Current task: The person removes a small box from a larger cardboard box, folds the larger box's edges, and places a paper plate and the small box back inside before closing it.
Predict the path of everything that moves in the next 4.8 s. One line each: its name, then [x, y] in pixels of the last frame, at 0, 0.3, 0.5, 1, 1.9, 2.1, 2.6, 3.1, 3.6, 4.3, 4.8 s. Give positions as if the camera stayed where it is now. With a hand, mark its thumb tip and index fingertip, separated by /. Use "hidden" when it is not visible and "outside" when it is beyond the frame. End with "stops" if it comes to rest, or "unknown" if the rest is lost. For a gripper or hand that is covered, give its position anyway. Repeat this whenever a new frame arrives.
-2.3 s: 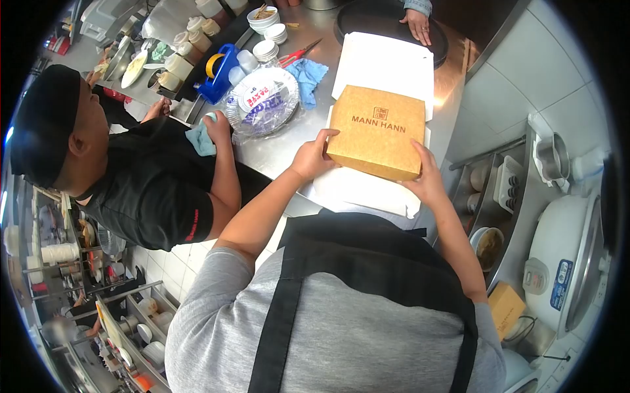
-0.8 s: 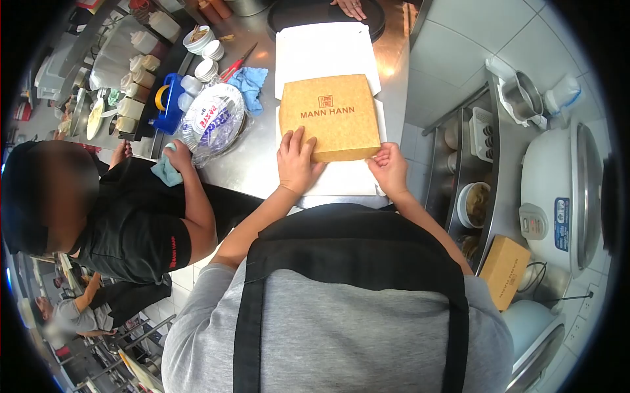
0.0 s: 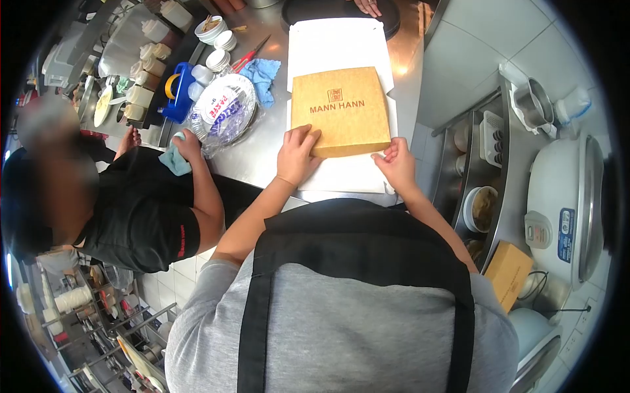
closed brown Mann Hann box: [340, 112] [336, 112] [336, 111] [341, 103] [338, 97] [337, 84] [357, 122] [359, 171] [450, 198] [521, 291] [506, 291]
left hand: [318, 156]/[319, 134] [320, 159]/[318, 138] [325, 162]/[319, 131] [337, 155]/[331, 119] [323, 124]/[302, 97] [315, 116]/[291, 98] [322, 42]/[309, 42] [320, 146]/[319, 138] [313, 173]/[332, 170] [336, 183]/[341, 153] [320, 198]/[330, 175]
right hand: [376, 154]/[389, 147] [380, 149]/[387, 145] [389, 143]/[390, 140] [386, 148]/[394, 135] [369, 119]/[383, 95] [380, 111]/[394, 95] [397, 73]/[402, 59] [395, 163]/[390, 151] [420, 230]/[419, 205] [489, 310]/[506, 329] [415, 210]/[424, 190]

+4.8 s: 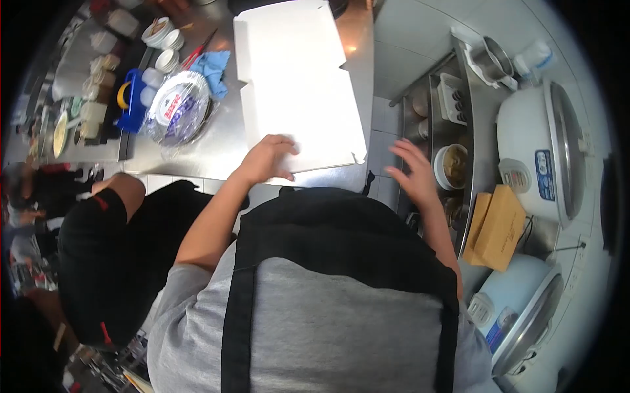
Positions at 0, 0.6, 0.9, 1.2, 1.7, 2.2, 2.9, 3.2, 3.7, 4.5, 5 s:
unfolded brown box with white interior: [294, 79] [292, 78] [291, 80] [291, 79] [290, 78] [289, 79] [287, 77] [281, 74] [285, 77] [292, 75] [296, 75]
left hand: [289, 178]/[295, 152] [311, 152]/[312, 145] [321, 142]/[315, 146] [323, 143]/[321, 140] [325, 155]/[327, 149] [327, 153]/[329, 147] [324, 151]/[325, 148] [330, 143]/[329, 143] [328, 155]/[327, 153] [261, 182]/[266, 162] [288, 159]/[288, 154]
right hand: [388, 171]/[394, 150] [371, 155]/[352, 135] [368, 153]/[350, 138] [349, 143]/[349, 135] [341, 143]/[341, 138] [343, 141]/[349, 138] [345, 147]/[349, 142] [343, 143]/[348, 138] [344, 151]/[347, 145] [300, 153]/[300, 152] [304, 147]/[300, 145]

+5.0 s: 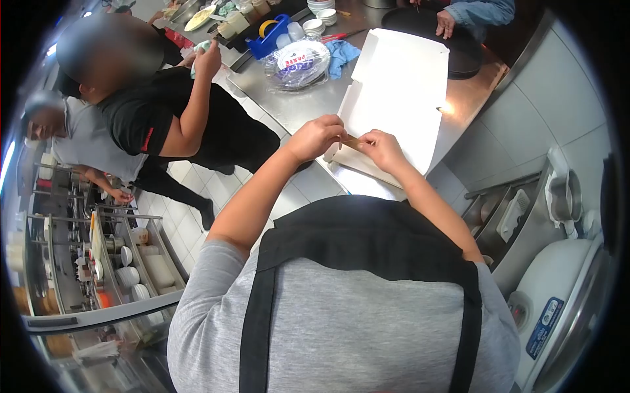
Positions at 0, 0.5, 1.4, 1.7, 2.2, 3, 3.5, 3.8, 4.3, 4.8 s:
unfolded brown box with white interior: [396, 98] [396, 100] [403, 87] [432, 52] [429, 122] [324, 85] [351, 93] [346, 91] [333, 90] [343, 95]
left hand: [340, 143]/[343, 138] [337, 134]/[337, 129] [315, 114]/[305, 88] [321, 106]/[279, 61] [351, 82]/[321, 42] [339, 161]/[350, 157] [339, 168]/[341, 163] [333, 168]/[333, 164] [331, 159]/[326, 159] [315, 151]/[307, 152]
right hand: [360, 146]/[358, 144] [356, 148]/[356, 145] [397, 113]/[395, 105] [548, 114]/[541, 106] [580, 208]/[568, 195] [407, 105]/[428, 97] [373, 161]/[370, 155] [346, 151]/[348, 150] [344, 150]/[346, 148] [333, 148]/[333, 144]

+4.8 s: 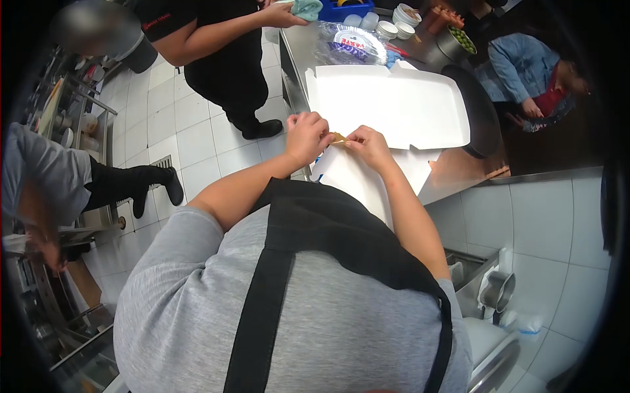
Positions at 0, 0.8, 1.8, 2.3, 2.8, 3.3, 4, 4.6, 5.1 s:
unfolded brown box with white interior: [391, 108] [407, 119] [415, 139] [414, 137] [418, 139] [418, 132] [506, 97] [463, 113] [418, 143]
left hand: [331, 138]/[325, 134] [330, 120]/[340, 112] [391, 189]/[389, 188] [392, 188]/[392, 194] [394, 190]/[397, 192] [392, 178]/[394, 184] [456, 64]/[467, 47] [517, 199]/[532, 190] [331, 71]/[338, 69]
right hand: [348, 144]/[349, 141] [369, 163]/[366, 163] [401, 214]/[406, 216] [402, 212]/[408, 218] [402, 211]/[408, 216] [444, 210]/[453, 212] [479, 186]/[466, 165] [449, 165]/[453, 164] [445, 165]/[457, 168]

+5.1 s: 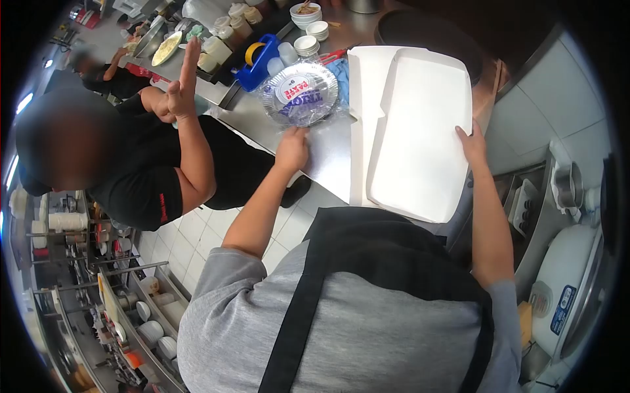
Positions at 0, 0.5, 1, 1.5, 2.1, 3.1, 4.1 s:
unfolded brown box with white interior: [421, 128] [420, 127] [421, 126] [415, 125] [413, 124] [411, 124] [405, 122]
plastic-wrapped pack of paper plates: [300, 94] [302, 93] [301, 92] [302, 108] [299, 108] [298, 105] [296, 103]
left hand: [304, 140]/[307, 132] [316, 126]/[313, 115] [312, 117]/[308, 110] [307, 113]/[304, 112] [312, 137]/[312, 115] [301, 135]/[302, 130] [320, 179]/[327, 167]
right hand: [458, 130]/[468, 120] [452, 170]/[464, 155] [452, 170]/[463, 156] [449, 173]/[452, 155] [447, 174]/[446, 160] [446, 173]/[444, 160] [323, 129]/[322, 123]

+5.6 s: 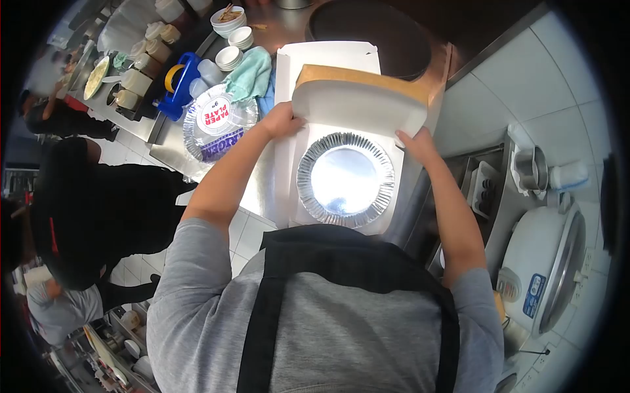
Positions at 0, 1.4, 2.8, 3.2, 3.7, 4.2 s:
unfolded brown box with white interior: [352, 133] [349, 129] [344, 133] [350, 137] stops
left hand: [304, 122]/[304, 117] [305, 135]/[298, 118] [296, 123]/[294, 117] [297, 130]/[291, 125] [307, 144]/[303, 131] [301, 133]/[292, 134]
right hand: [399, 131]/[399, 124] [388, 122]/[388, 115] [391, 136]/[391, 123] [394, 139]/[394, 127] [391, 142]/[392, 135] [393, 141]/[396, 134]

